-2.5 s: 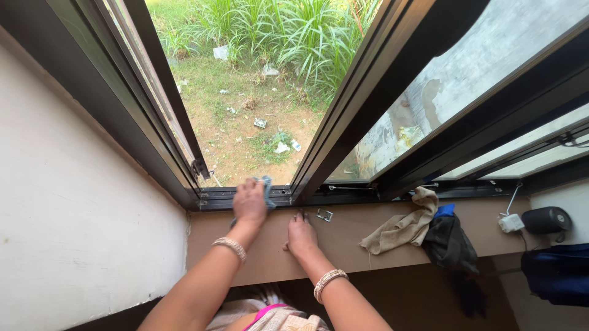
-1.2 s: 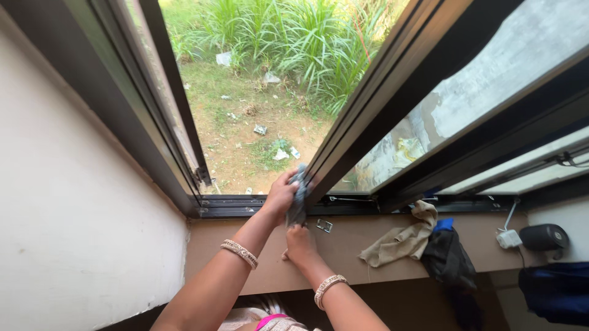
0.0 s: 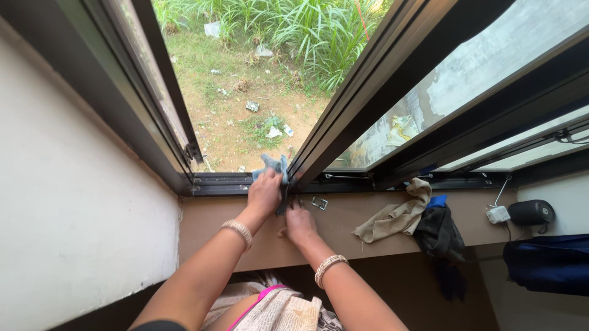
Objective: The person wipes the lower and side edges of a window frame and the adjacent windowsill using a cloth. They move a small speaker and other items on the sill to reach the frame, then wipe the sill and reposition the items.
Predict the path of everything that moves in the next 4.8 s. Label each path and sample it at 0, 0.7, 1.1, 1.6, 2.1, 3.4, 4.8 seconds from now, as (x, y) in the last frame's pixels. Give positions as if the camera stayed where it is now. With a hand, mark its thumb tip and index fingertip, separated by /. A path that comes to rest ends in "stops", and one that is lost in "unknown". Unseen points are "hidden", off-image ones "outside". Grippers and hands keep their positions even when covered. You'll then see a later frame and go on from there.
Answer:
blue-grey cleaning cloth: (274, 172) (282, 170) (275, 174) (267, 175) (274, 175) (257, 180) (260, 174)
left hand: (276, 185)/(282, 176) (276, 178)/(281, 171) (276, 192)/(283, 184) (275, 189)/(279, 177) (275, 190)/(281, 177) (282, 179)/(281, 164) (276, 199)/(266, 172)
right hand: (281, 237)/(290, 199) (280, 233)/(287, 210) (282, 232)/(287, 217) (280, 233)/(287, 216) (279, 234)/(288, 214) (281, 233)/(292, 195) (277, 235)/(288, 202)

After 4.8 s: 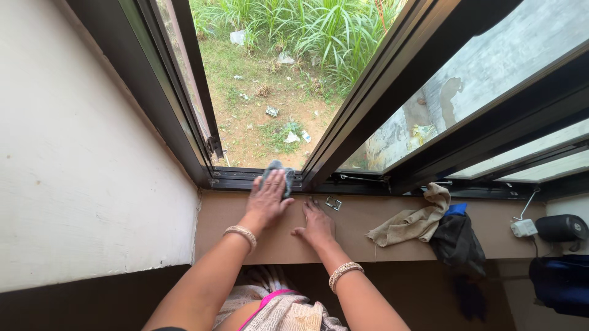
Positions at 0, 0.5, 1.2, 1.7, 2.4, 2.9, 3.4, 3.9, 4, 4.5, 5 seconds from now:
blue-grey cleaning cloth: (278, 174) (238, 176) (285, 181) (237, 180) (254, 181) (251, 167) (234, 150) (234, 146) (239, 152) (270, 194) (228, 143)
left hand: (293, 199)/(284, 172) (253, 192)/(231, 170) (298, 203)/(295, 176) (267, 203)/(230, 178) (248, 198)/(249, 187) (248, 175)/(240, 160) (240, 160)/(229, 153) (236, 159)/(221, 156) (238, 163)/(223, 159) (249, 162)/(254, 175) (243, 145)/(222, 141)
right hand: (293, 234)/(304, 203) (291, 236)/(304, 204) (294, 236)/(304, 205) (295, 236)/(306, 217) (295, 233)/(307, 218) (255, 160)/(251, 159) (230, 143)/(233, 143) (245, 135)/(243, 135) (250, 137)/(247, 137) (263, 130)/(261, 138) (266, 174)/(259, 169)

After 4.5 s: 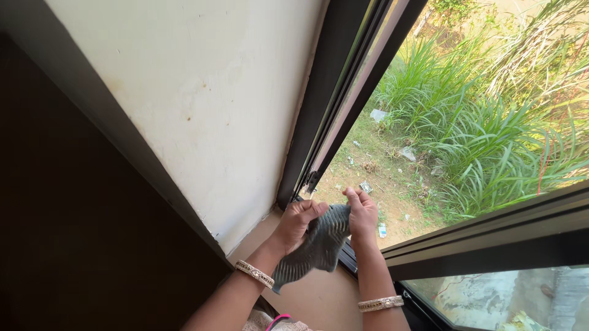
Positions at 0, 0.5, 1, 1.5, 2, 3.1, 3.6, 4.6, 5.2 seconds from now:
blue-grey cleaning cloth: (318, 241) (317, 178) (325, 166) (324, 170) (325, 166) (315, 180) (315, 181) (312, 192) (305, 192)
left hand: (325, 204)/(320, 216) (327, 188)/(314, 173) (341, 183)/(328, 163) (336, 184)/(323, 165) (340, 185)/(325, 162) (334, 195)/(316, 173) (326, 197)/(314, 177) (307, 186)/(307, 191) (307, 193)/(307, 199)
right hand: (351, 189)/(344, 193) (325, 223)/(321, 215) (324, 223)/(318, 217) (321, 224)/(316, 217) (320, 224)/(315, 217) (318, 227)/(321, 214) (317, 228)/(314, 219) (315, 225)/(313, 218) (316, 222)/(314, 217)

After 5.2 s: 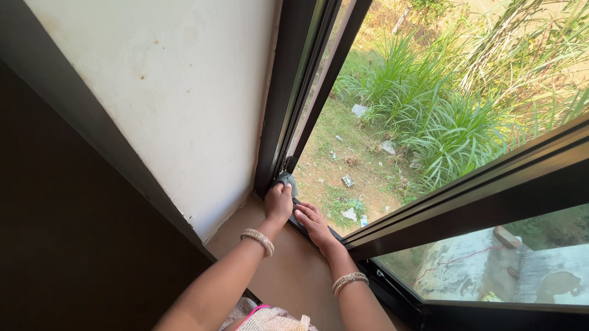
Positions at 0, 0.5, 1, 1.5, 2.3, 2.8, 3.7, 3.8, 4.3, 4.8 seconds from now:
blue-grey cleaning cloth: (286, 182) (295, 197) (281, 194) (285, 189) (277, 222) (277, 218) (284, 224) (284, 224) (291, 208) (289, 193)
dark-framed glass window sash: (324, 83) (324, 83) (324, 83) (324, 83) (324, 83) (323, 75) (335, 84) (343, 85) (360, 86) (356, 90)
thin metal window stay hook: hidden (290, 183) hidden hidden (295, 183) (296, 181) (301, 193) (300, 194) (300, 203) (300, 207)
left hand: (288, 182)/(288, 189) (286, 203)/(274, 198) (280, 208)/(268, 196) (282, 206)/(276, 194) (274, 210)/(271, 206) (275, 210)/(272, 204) (281, 208)/(273, 203) (280, 208)/(274, 203) (292, 194)/(287, 189) (307, 196)/(290, 190)
right hand: (298, 212)/(296, 207) (301, 199)/(305, 198) (289, 185)/(286, 188) (298, 180)/(298, 171) (295, 186)/(297, 185) (298, 181)/(303, 188) (308, 208)/(309, 210) (307, 210)/(309, 213) (304, 212)/(303, 204) (306, 215)/(304, 208)

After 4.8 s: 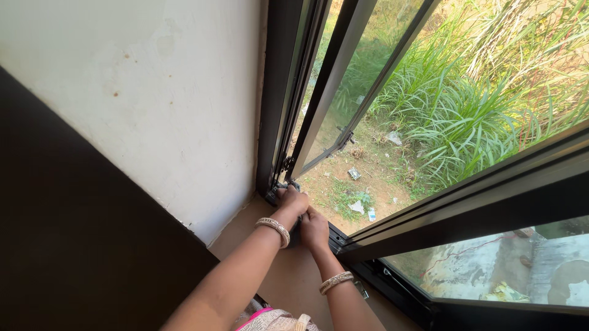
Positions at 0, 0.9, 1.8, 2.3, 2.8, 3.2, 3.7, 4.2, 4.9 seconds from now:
blue-grey cleaning cloth: (288, 190) (289, 229) (284, 233) (278, 251) (342, 228) (384, 187) (372, 218) (355, 220) (395, 190)
dark-framed glass window sash: (354, 85) (349, 89) (403, 108) (402, 114) (402, 114) (437, 91) (415, 107) (406, 124) (444, 89)
thin metal window stay hook: (299, 205) (299, 212) (293, 224) (293, 229) (294, 235) (294, 240) stops
left hand: (306, 193)/(289, 187) (295, 198)/(299, 184) (294, 209)/(295, 212) (289, 225)/(288, 225) (349, 206)/(348, 214) (379, 181)/(386, 180) (362, 234)/(379, 236) (346, 229)/(348, 227) (472, 175)/(480, 147)
right hand: (305, 212)/(303, 205) (301, 221)/(302, 215) (290, 234)/(292, 232) (319, 238)/(337, 229) (419, 164)/(441, 137) (537, 129)/(559, 121) (518, 143)/(531, 136) (494, 158)/(498, 146) (377, 199)/(372, 194)

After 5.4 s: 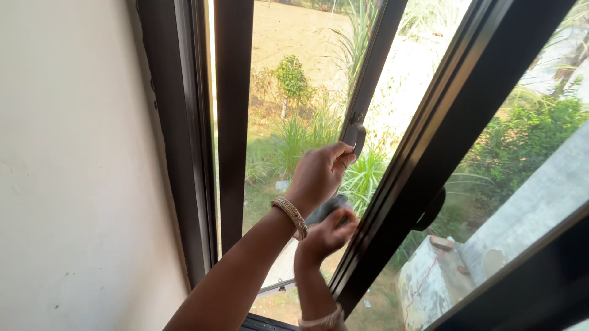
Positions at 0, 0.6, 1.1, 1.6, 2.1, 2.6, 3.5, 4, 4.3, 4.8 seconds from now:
blue-grey cleaning cloth: (328, 210) (320, 237) (310, 279) (313, 279) (296, 287) (301, 280) (301, 277) (303, 277) (300, 282) (302, 283)
dark-framed glass window sash: (285, 129) (289, 144) (296, 154) (296, 164) (294, 169) (294, 167) (299, 159) (291, 154) stops
left hand: (354, 156)/(351, 154) (359, 161)/(355, 162) (367, 160)/(363, 162) (369, 161)/(365, 162) (369, 161)/(365, 163) (369, 161)/(366, 164) (368, 160)/(365, 159) (365, 157)/(361, 159) stops
right hand: (344, 209)/(344, 208) (327, 237)/(320, 239) (324, 273)/(319, 269) (329, 270)/(322, 268) (305, 275)/(307, 279) (320, 266)/(318, 269) (319, 260)/(320, 262) (318, 254)/(317, 258) (315, 272)/(311, 275) (315, 266)/(317, 266)

